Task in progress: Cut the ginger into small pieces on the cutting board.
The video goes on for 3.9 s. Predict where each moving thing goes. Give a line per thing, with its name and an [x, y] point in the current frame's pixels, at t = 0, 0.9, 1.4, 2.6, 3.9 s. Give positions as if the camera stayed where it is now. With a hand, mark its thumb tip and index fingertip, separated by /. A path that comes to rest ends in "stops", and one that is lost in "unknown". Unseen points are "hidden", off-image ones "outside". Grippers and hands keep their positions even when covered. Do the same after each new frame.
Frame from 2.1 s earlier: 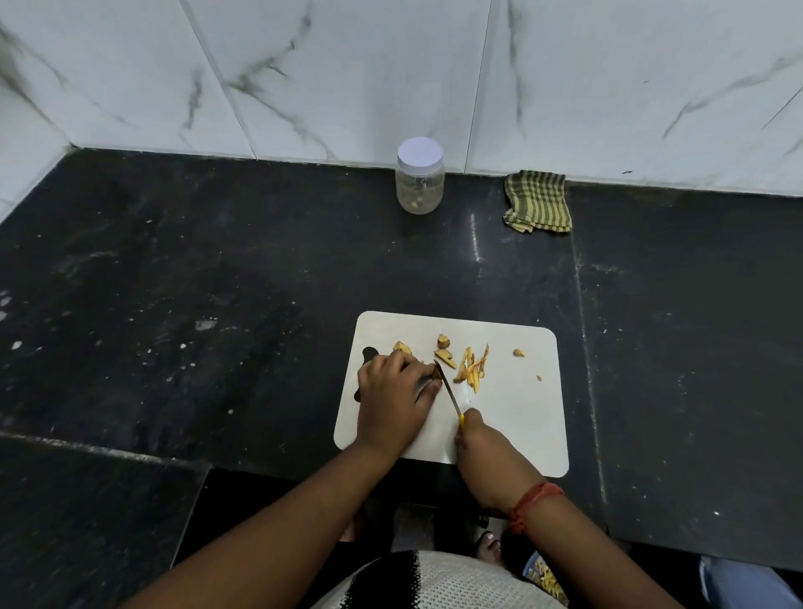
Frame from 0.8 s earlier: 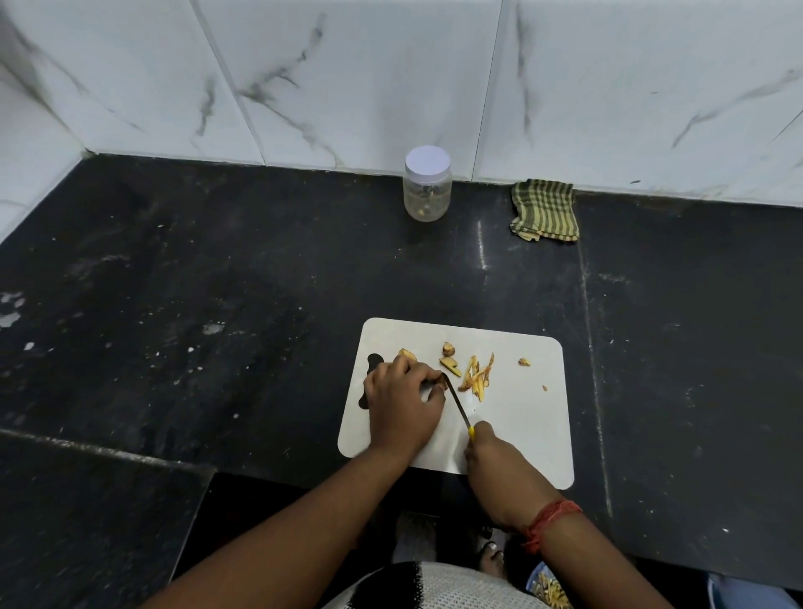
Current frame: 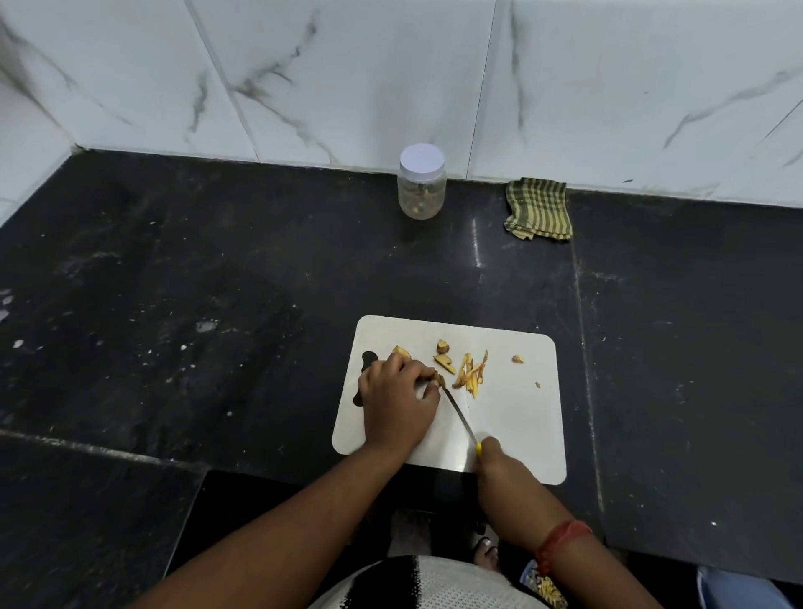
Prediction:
yellow-handled knife: [472, 434] [457, 416] stops
right hand: [489, 468]/[479, 449] [471, 448]/[464, 435] [474, 453]/[463, 440] [461, 439]/[461, 436] [460, 444]/[457, 436]

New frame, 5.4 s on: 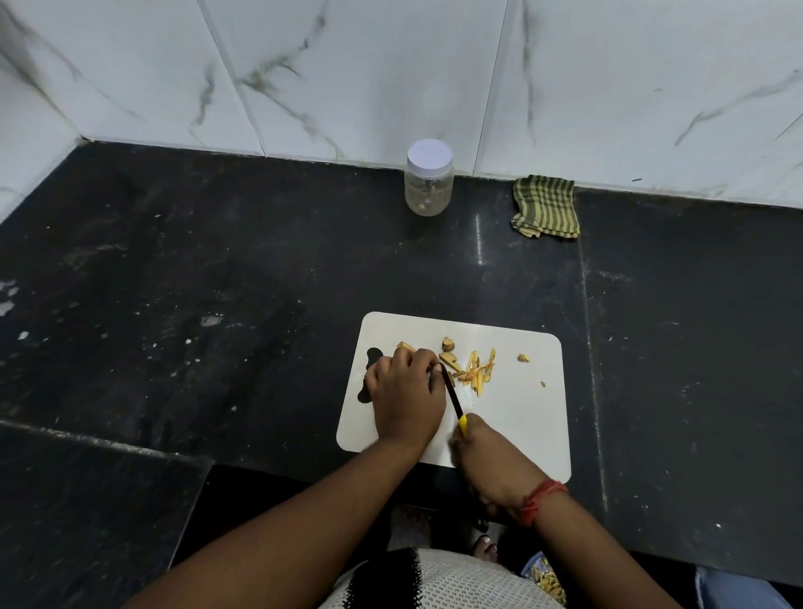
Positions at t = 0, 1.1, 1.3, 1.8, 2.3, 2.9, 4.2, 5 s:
yellow-handled knife: [458, 409] [458, 407] [468, 424] [476, 416] [481, 412] [471, 409] [461, 417] [458, 414]
left hand: [432, 368]/[431, 367] [431, 368]/[431, 368] [433, 369]/[432, 368] [429, 368]/[433, 365] [430, 373]/[431, 365] [427, 386]/[433, 372] [432, 381]/[428, 374] [433, 382]/[429, 372]
right hand: [453, 440]/[453, 448] [468, 439]/[466, 434] [484, 459]/[474, 449] [483, 443]/[483, 443] [479, 436]/[484, 440] [470, 433]/[475, 437] [460, 438]/[465, 440] [457, 436]/[460, 438]

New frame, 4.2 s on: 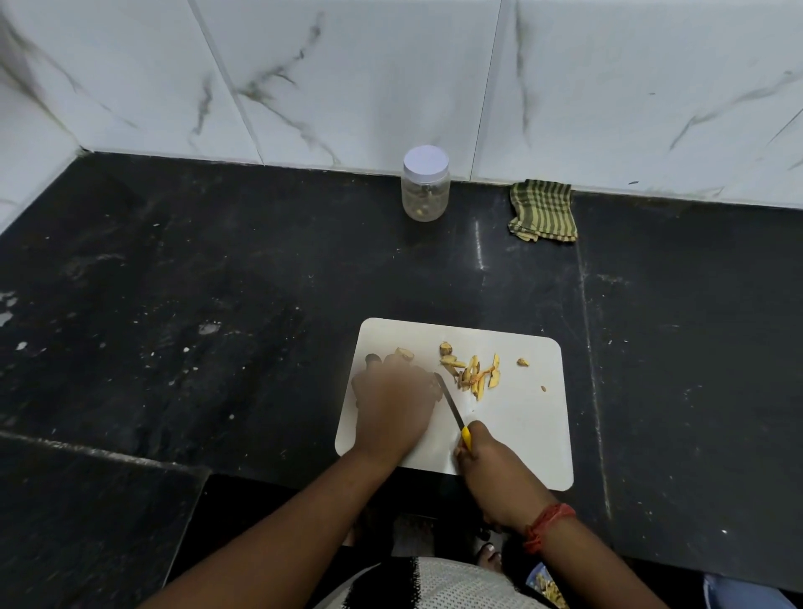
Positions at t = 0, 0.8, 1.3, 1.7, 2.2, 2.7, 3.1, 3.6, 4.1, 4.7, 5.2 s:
yellow-handled knife: [460, 423] [457, 420] [454, 416] [456, 418] [456, 419] [458, 424] [472, 436] [478, 435] [491, 435] [525, 407] [526, 404]
left hand: [430, 387]/[427, 380] [432, 388]/[427, 378] [429, 386]/[427, 381] [426, 376]/[426, 376] [424, 379]/[425, 378] [423, 378]/[424, 376] [426, 377]/[426, 376] [431, 380]/[427, 375] [439, 386]/[432, 373] [441, 364]/[453, 351] [438, 364]/[439, 361]
right hand: [460, 444]/[464, 446] [456, 442]/[460, 445] [464, 449]/[460, 439] [461, 447]/[458, 441] [460, 449]/[461, 447] [467, 455]/[460, 443] [484, 468]/[477, 448] [489, 462]/[481, 451] [490, 457]/[492, 454] [514, 426]/[523, 440] [515, 423]/[524, 439]

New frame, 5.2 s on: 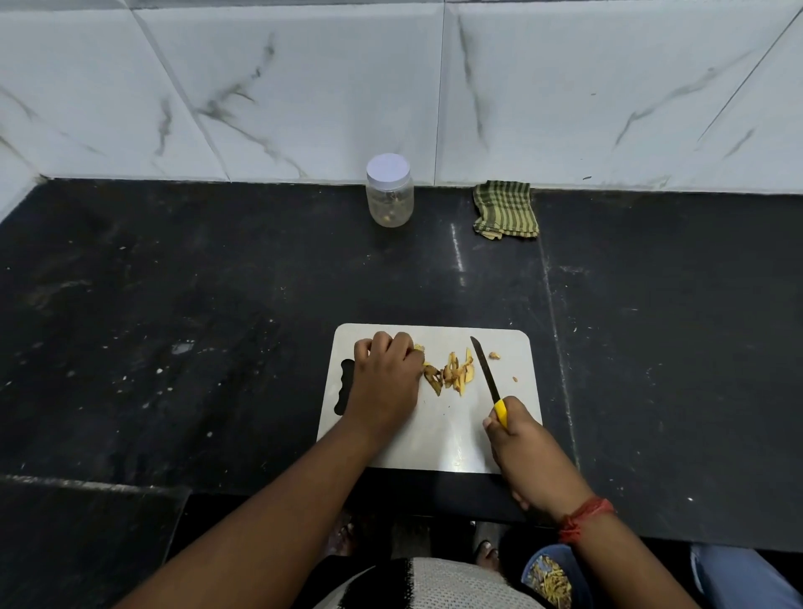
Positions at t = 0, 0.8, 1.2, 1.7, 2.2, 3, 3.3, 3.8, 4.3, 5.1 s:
yellow-handled knife: [496, 394] [473, 396] [457, 401] [453, 408] [436, 424] [431, 425] [432, 423] [432, 431] [441, 449] [441, 437]
flat ginger slice: [418, 350] [402, 378] [411, 378] [406, 386] [406, 386] [405, 386] [404, 385] [408, 388] [396, 389] [413, 395]
left hand: [412, 363]/[414, 361] [385, 377]/[393, 363] [407, 380]/[405, 371] [389, 372]/[402, 365] [403, 393]/[399, 375] [404, 392]/[400, 379] [403, 391]/[399, 379] [404, 394]/[401, 382] [392, 395]/[392, 379] [403, 428]/[412, 397]
right hand: [487, 414]/[495, 428] [466, 414]/[475, 428] [450, 421]/[459, 432] [447, 429]/[458, 440] [433, 445]/[440, 448] [438, 449]/[434, 445] [442, 447]/[437, 441] [449, 460]/[441, 452] [446, 479]/[445, 477] [444, 461]/[446, 465]

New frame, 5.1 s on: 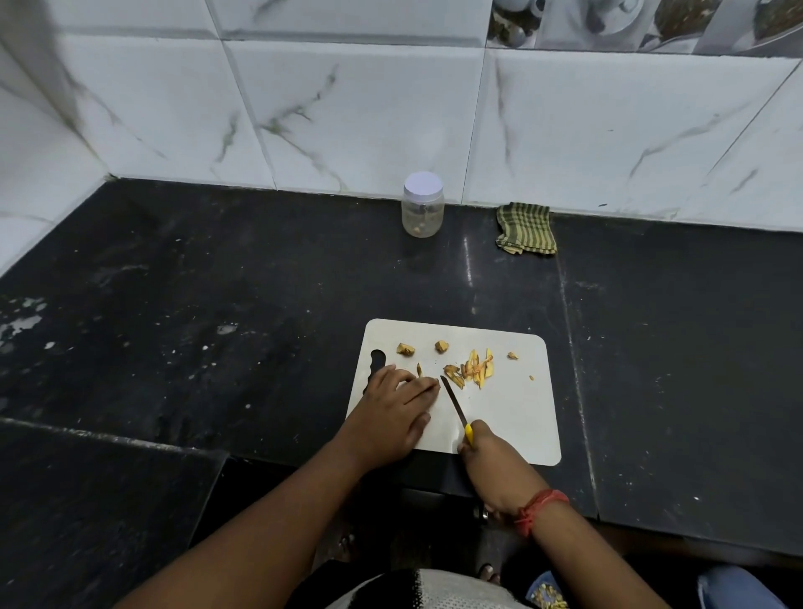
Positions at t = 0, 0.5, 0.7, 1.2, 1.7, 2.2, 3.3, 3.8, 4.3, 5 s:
yellow-handled knife: [463, 419] [457, 418] [456, 417] [457, 415] [469, 437] [503, 416] [497, 388] [547, 380] [552, 372] [548, 364]
flat ginger slice: [437, 383] [436, 383] [436, 382] [436, 383] [438, 388] [456, 388] [455, 387] hidden hidden hidden
pile of thin ginger strips: [473, 369] [473, 369] [473, 369] [473, 369] [473, 369] [473, 367] [472, 368] [486, 367] [492, 364] [483, 367]
left hand: [427, 412]/[435, 386] [426, 415]/[434, 387] [426, 415]/[433, 388] [427, 415]/[433, 388] [433, 415]/[435, 390] [453, 409]/[448, 378] [447, 388]/[450, 365] [477, 375]/[480, 359] [483, 374]/[481, 363] [479, 339]/[477, 343]
right hand: [465, 441]/[467, 446] [457, 438]/[461, 445] [458, 438]/[461, 443] [468, 439]/[466, 439] [481, 468]/[476, 464] [499, 433]/[506, 444] [490, 404]/[497, 417] [534, 397]/[540, 413] [539, 388]/[544, 402] [537, 380]/[540, 396]

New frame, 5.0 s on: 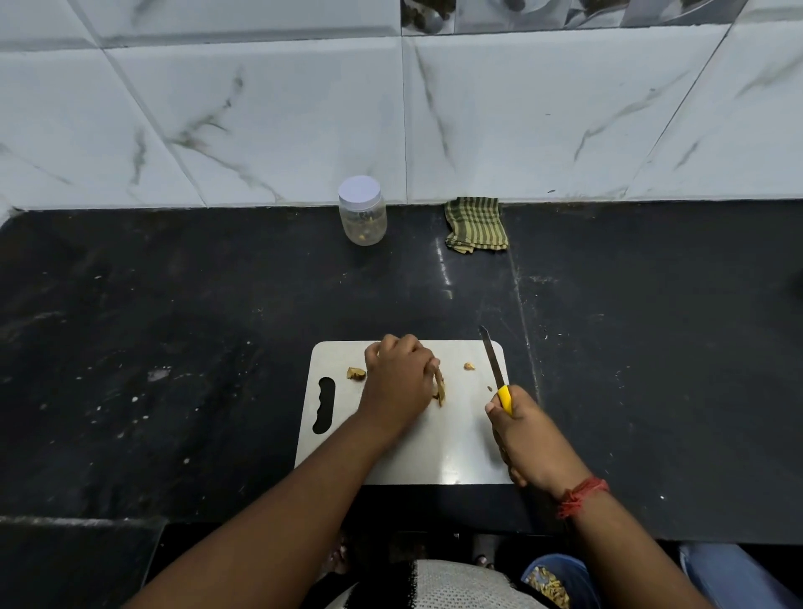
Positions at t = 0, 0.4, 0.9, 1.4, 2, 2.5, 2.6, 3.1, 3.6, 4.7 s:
yellow-handled knife: [499, 380] [487, 382] [462, 375] [455, 377] [423, 398] [398, 423] [397, 425] [393, 428] [397, 431] [427, 422]
round ginger chunk: [394, 365] [394, 365] [394, 365] [385, 382] [374, 402] [378, 401] [379, 402] [376, 403] [376, 402] [390, 397]
pile of thin ginger strips: [438, 384] [420, 390] stops
left hand: [430, 356]/[429, 359] [370, 354]/[378, 343] [379, 366]/[383, 356] [377, 392]/[368, 400] [363, 411]/[365, 402] [371, 401]/[372, 396] [371, 401]/[372, 397] [372, 401]/[372, 399] [371, 398]/[371, 400] [388, 399]/[388, 391]
right hand: [489, 399]/[493, 416] [478, 401]/[483, 417] [454, 394]/[459, 408] [447, 393]/[453, 409] [415, 416]/[421, 429] [396, 442]/[404, 451] [393, 445]/[403, 455] [389, 445]/[401, 456] [399, 458]/[404, 457] [420, 441]/[430, 456]

